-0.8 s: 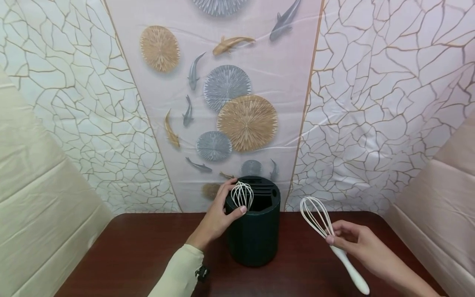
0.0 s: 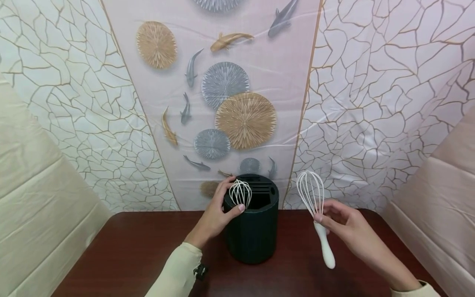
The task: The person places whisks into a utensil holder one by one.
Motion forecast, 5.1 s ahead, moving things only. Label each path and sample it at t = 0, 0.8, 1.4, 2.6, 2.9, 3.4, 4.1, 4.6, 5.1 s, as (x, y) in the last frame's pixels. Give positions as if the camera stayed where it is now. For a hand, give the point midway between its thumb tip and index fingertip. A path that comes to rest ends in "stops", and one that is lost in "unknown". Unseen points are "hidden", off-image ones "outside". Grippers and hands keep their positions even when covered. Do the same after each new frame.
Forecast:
white balloon whisk: (318, 214) (305, 195) (299, 182) (279, 161) (273, 165) (266, 172) (263, 182) stops
right hand: (318, 212) (304, 191) (300, 177) (281, 162) (275, 164) (269, 167) (266, 176) (266, 178) (267, 172)

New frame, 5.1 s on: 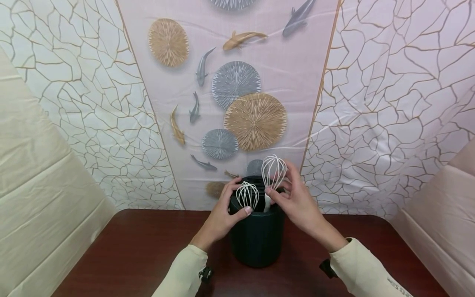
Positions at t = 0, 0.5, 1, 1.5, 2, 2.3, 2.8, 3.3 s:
white balloon whisk: (270, 188) (271, 190) (271, 193) (270, 196) (268, 200) (267, 201) (267, 202) hidden
right hand: (276, 175) (278, 177) (275, 181) (270, 187) (269, 194) stops

